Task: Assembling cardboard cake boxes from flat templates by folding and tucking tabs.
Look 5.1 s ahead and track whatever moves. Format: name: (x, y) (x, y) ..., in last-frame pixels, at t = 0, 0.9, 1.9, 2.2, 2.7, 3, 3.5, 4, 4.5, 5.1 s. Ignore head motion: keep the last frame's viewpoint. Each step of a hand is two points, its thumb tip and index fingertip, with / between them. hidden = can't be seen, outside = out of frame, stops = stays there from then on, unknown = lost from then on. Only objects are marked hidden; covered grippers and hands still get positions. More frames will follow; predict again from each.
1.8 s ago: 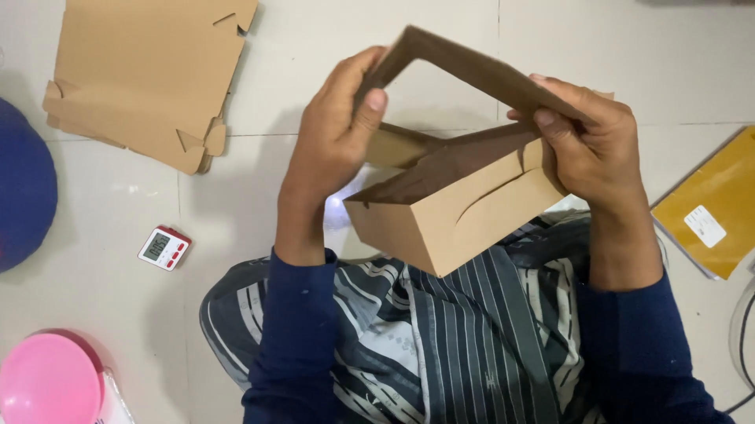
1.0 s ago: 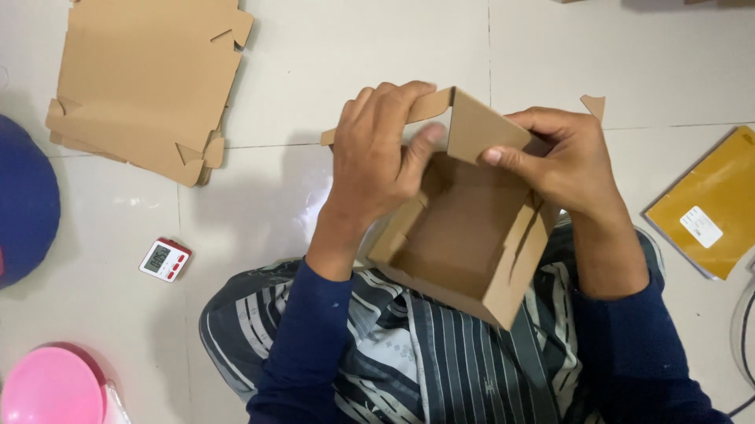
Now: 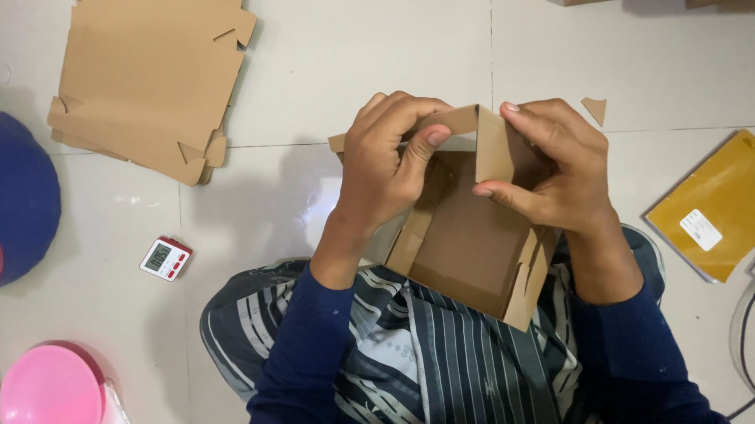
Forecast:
brown cardboard cake box with window lid: (474, 214) (456, 165) (422, 155) (418, 151) (414, 141) (439, 144) (486, 127) (500, 115) (500, 116) (495, 109)
left hand: (444, 128)/(452, 118) (357, 113)/(342, 86) (474, 156)/(457, 119) (236, 118)/(248, 106) (336, 118)/(347, 112) (360, 116)/(372, 125) (420, 137)/(386, 59) (433, 133)/(420, 85) (426, 126)/(424, 79) (451, 118)/(450, 83)
right hand: (474, 192)/(506, 109) (494, 158)/(520, 66) (462, 167)/(461, 101) (485, 157)/(486, 103) (489, 154)/(474, 107) (493, 162)/(484, 98) (537, 144)/(533, 92) (544, 123)/(556, 75) (538, 111)/(544, 84) (520, 144)/(506, 107)

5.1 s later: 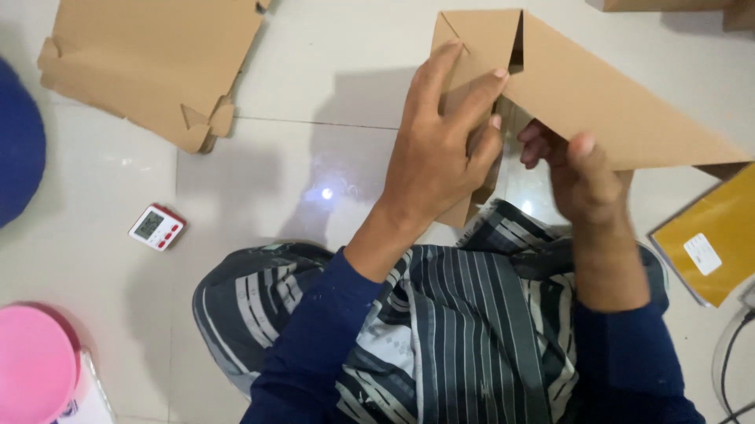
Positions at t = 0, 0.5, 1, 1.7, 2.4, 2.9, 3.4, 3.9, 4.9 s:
brown cardboard cake box with window lid: (537, 112) (539, 139) (546, 145) (507, 105) (433, 179) (446, 108) (498, 106) (495, 108) (492, 109)
left hand: (489, 116)/(496, 78) (493, 138)/(496, 95) (485, 143)/(478, 109) (393, 96)/(404, 31) (393, 52)/(392, 36) (350, 85)/(357, 89) (480, 117)/(477, 103) (485, 144)/(496, 128) (489, 140)/(500, 109)
right hand: (559, 152)/(544, 111) (527, 140)/(528, 152) (508, 145)/(516, 128) (535, 248)/(542, 184) (602, 186)/(626, 113) (549, 154)/(560, 99) (533, 145)/(542, 92) (522, 146)/(544, 95) (488, 178)/(550, 92)

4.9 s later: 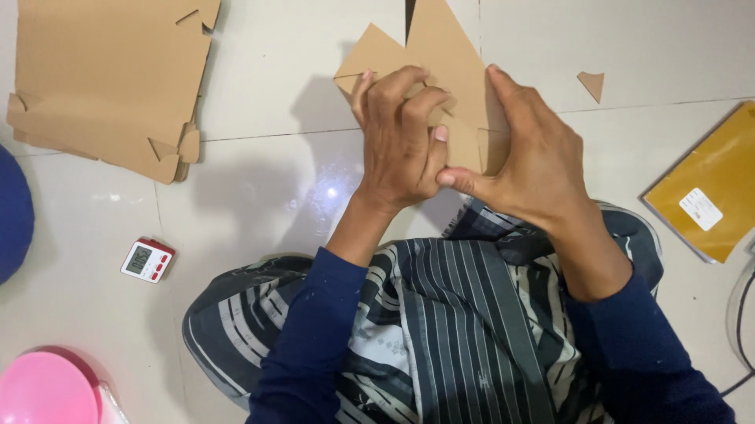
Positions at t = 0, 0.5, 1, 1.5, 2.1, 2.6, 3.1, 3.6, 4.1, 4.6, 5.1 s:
brown cardboard cake box with window lid: (436, 97) (440, 94) (433, 115) (435, 107) (435, 113) (436, 74) (522, 37) (588, 77) (563, 107) (549, 120) (551, 118)
left hand: (438, 130)/(443, 97) (388, 161)/(358, 34) (397, 120)/(388, 99) (395, 98)/(382, 89) (370, 109)/(375, 60) (278, 78)/(282, 65) (386, 135)/(271, 8) (534, 271)/(380, 35) (441, 254)/(460, 97) (409, 235)/(389, 171) (428, 237)/(400, 157)
right hand: (446, 168)/(496, 69) (489, 170)/(519, 57) (471, 173)/(488, 81) (470, 176)/(490, 72) (479, 175)/(496, 73) (492, 152)/(537, 57) (533, 139)/(544, 106) (550, 111)/(571, 65) (508, 146)/(521, 108) (501, 157)/(515, 114) (502, 162)/(518, 109)

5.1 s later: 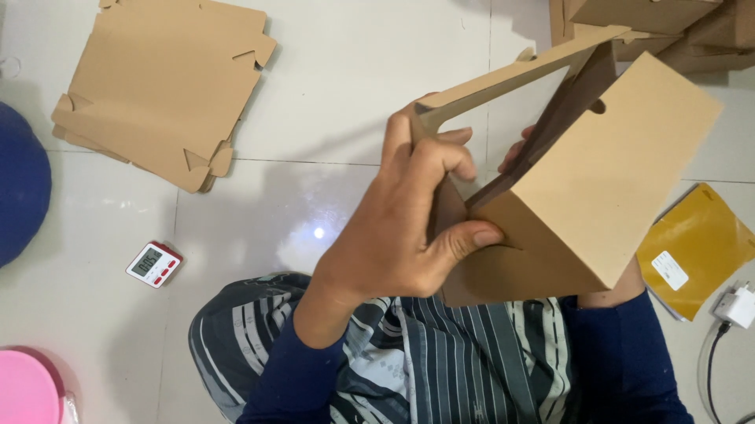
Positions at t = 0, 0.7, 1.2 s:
brown cardboard cake box with window lid: (560, 174) (588, 168) (517, 138)
left hand: (496, 234)/(470, 178) (543, 327)/(507, 133) (416, 203)/(390, 73)
right hand: (506, 212)/(523, 169) (516, 199)/(543, 124) (526, 197)/(560, 98)

